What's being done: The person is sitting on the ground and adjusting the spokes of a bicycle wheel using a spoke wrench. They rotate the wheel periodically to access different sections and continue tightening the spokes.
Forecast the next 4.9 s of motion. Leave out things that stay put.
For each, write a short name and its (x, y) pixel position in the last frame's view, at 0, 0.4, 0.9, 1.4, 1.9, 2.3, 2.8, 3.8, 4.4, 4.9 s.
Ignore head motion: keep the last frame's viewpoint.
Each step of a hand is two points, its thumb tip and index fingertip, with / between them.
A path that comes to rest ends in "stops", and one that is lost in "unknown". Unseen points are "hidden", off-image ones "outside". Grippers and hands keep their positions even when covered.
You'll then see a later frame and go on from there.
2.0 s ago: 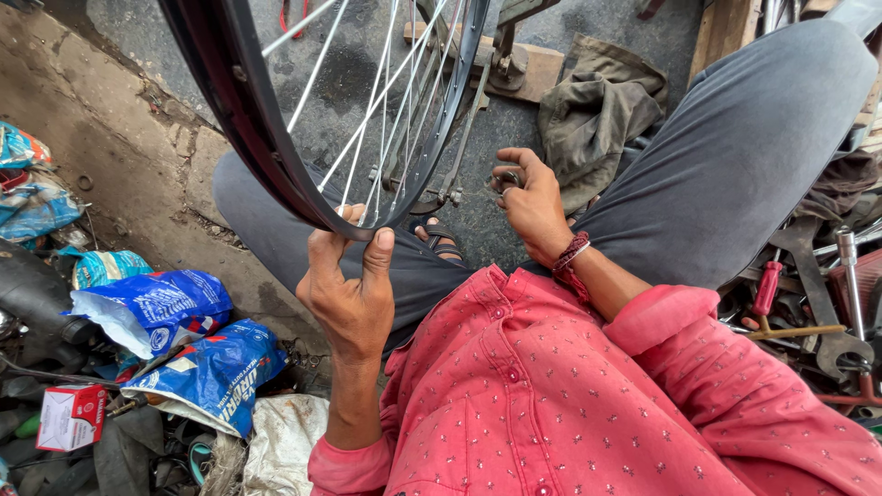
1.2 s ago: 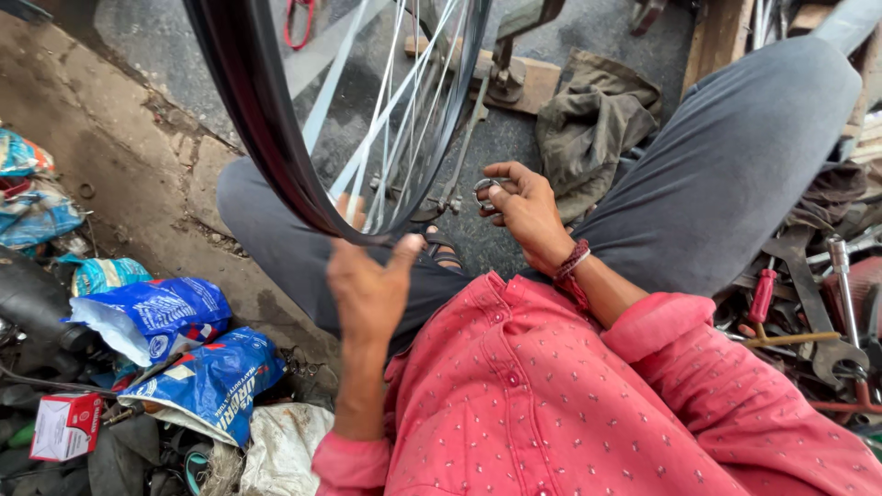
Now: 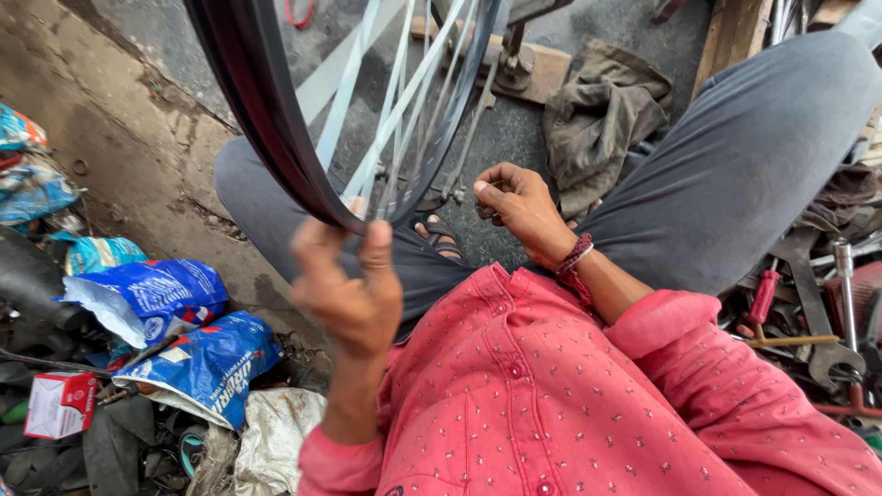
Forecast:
black spoked bicycle wheel: (356, 94) (354, 92) (343, 91) (357, 108) (370, 105) (371, 104) (368, 101) (371, 94) (355, 92) (354, 88)
round metal spoke wrench: (488, 207) (486, 206) (483, 206) (478, 165) (462, 163) (450, 161) (434, 159) stops
left hand: (383, 217)/(339, 200) (407, 225)/(363, 201) (399, 221)/(369, 202) (398, 219)/(361, 202) (412, 218)/(384, 198) (412, 221)/(383, 198) (412, 223)/(384, 201) stops
right hand: (476, 185)/(477, 190) (476, 185)/(476, 189) (477, 188)/(475, 190) (476, 147)/(471, 142) (425, 149)/(427, 143) (425, 143)/(424, 131) (432, 149)/(432, 139) (448, 170)/(426, 158) (422, 170)/(413, 120) (439, 170)/(419, 169)

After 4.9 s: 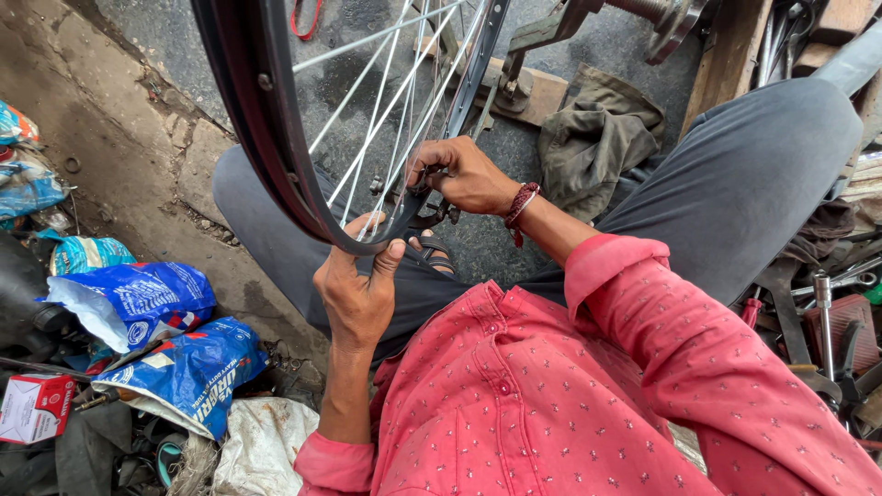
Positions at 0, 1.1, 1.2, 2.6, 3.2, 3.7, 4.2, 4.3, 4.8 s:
right hand: (435, 186)/(415, 184) (440, 181)/(432, 156) (439, 182)/(432, 157) (410, 189)/(406, 158) (428, 184)/(420, 156) (435, 180)/(435, 172) (403, 188)/(441, 164) (404, 186)/(440, 168) (418, 187)/(436, 152)

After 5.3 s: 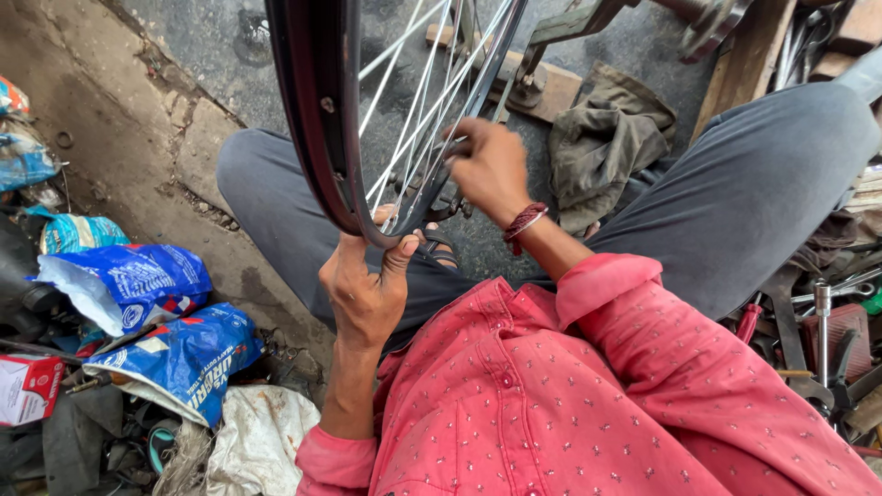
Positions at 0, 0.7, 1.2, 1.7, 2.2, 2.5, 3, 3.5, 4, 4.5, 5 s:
black spoked bicycle wheel: (386, 102) (373, 108) (374, 106) (378, 105) (377, 104) (374, 107) (377, 103) (367, 105) stops
round metal spoke wrench: (453, 153) (439, 171) (434, 171) (443, 158) (440, 175) (439, 169) (431, 174) (455, 171) (440, 169) (437, 168) (451, 157)
left hand: (411, 236)/(384, 215) (419, 231)/(396, 208) (418, 232)/(390, 211) (418, 233)/(393, 209) (423, 235)/(399, 211) (422, 234)/(400, 213) (422, 236)/(398, 213) (428, 230)/(402, 207) (423, 235)/(397, 211) stops
right hand: (456, 157)/(449, 132) (445, 180)/(439, 153) (438, 181)/(415, 157) (430, 181)/(439, 150) (445, 174)/(453, 165) (427, 181)/(467, 180) (439, 186)/(425, 175) (457, 161)/(454, 147) (444, 182)/(436, 154) (441, 183)/(436, 160) (455, 168)/(453, 140)

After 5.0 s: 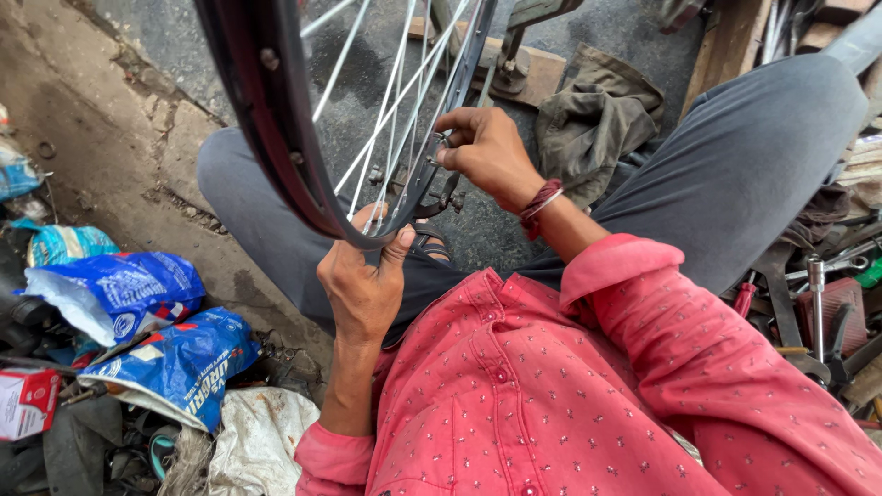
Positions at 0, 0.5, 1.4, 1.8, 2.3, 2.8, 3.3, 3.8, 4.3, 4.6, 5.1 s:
black spoked bicycle wheel: (350, 102) (356, 99) (356, 105) (345, 105) (314, 101) (330, 98) (342, 100) (347, 106) (347, 106) (345, 107) (352, 99)
round metal spoke wrench: (438, 149) (433, 161) (422, 154) (416, 157) (392, 161) (429, 163) (417, 162) (405, 161) (405, 163) (409, 166) (427, 152)
left hand: (410, 228)/(384, 210) (416, 222)/(391, 202) (414, 227)/(388, 205) (411, 228)/(388, 210) (374, 220)/(347, 203) (384, 216)/(358, 197) (384, 218)/(356, 197) (384, 219)/(358, 199) (384, 219)/(356, 201) (383, 218)/(357, 200) (376, 221)/(344, 204)
right hand: (444, 159)/(440, 131) (441, 170)/(436, 144) (406, 164)/(427, 146) (407, 168)/(423, 156) (383, 173)/(393, 154) (422, 153)/(431, 152) (392, 153)/(403, 146) (380, 162)/(403, 163) (408, 172)/(378, 154) (428, 170)/(401, 156) (433, 159)/(411, 141)

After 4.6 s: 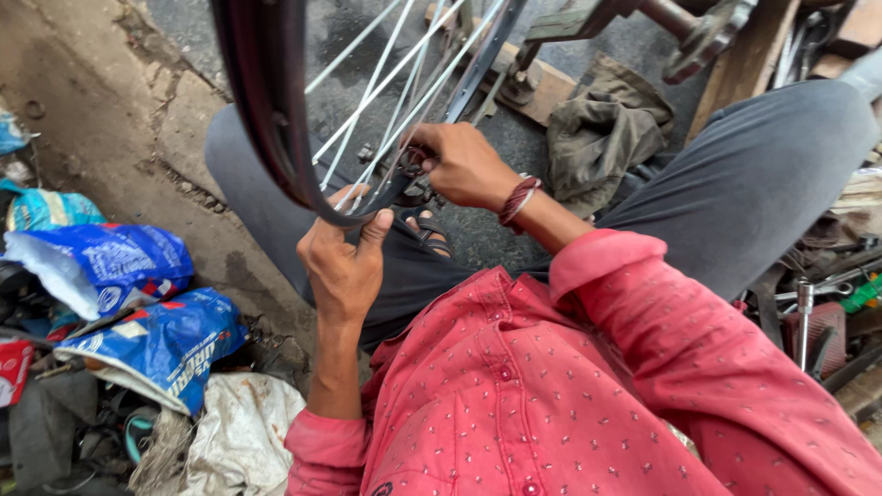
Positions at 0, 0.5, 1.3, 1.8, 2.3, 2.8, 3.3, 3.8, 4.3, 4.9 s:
black spoked bicycle wheel: (361, 94) (370, 86) (369, 89) (371, 93) (369, 92) (373, 83) (377, 84) stops
round metal spoke wrench: (416, 160) (437, 148) (419, 151) stops
right hand: (435, 165)/(409, 149) (443, 155)/(423, 135) (403, 154)/(420, 148) (396, 153)/(408, 149) (432, 165)/(391, 156) (425, 161)/(407, 149) (420, 166)/(411, 129) (440, 160)/(412, 145) (402, 161)/(414, 160) (438, 161)/(422, 152)

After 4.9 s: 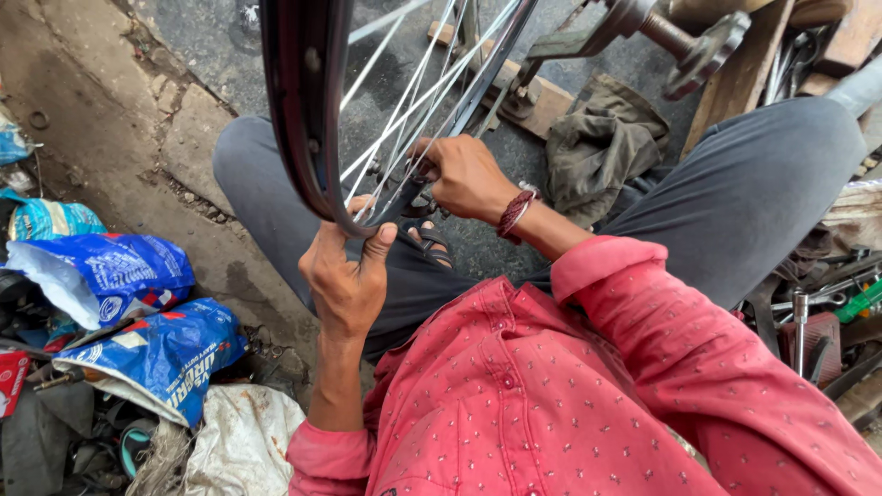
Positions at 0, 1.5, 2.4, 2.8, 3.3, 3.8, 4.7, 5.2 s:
round metal spoke wrench: (420, 167) (451, 167) (426, 167) (425, 168) (457, 141) (502, 141) (621, 68) (621, 68)
left hand: (392, 223)/(364, 204) (387, 231)/(352, 210) (395, 224)/(364, 202) (397, 225)/(367, 201) (386, 233)/(350, 213) (387, 233)/(338, 196) (394, 240)/(349, 208) (383, 234)/(345, 214)
right hand: (440, 173)/(424, 165) (454, 170)/(447, 151) (412, 175)/(421, 159) (430, 172)/(408, 154) (461, 146)/(466, 130) (506, 144)/(512, 120) (639, 68)/(641, 32) (637, 67)/(640, 26)

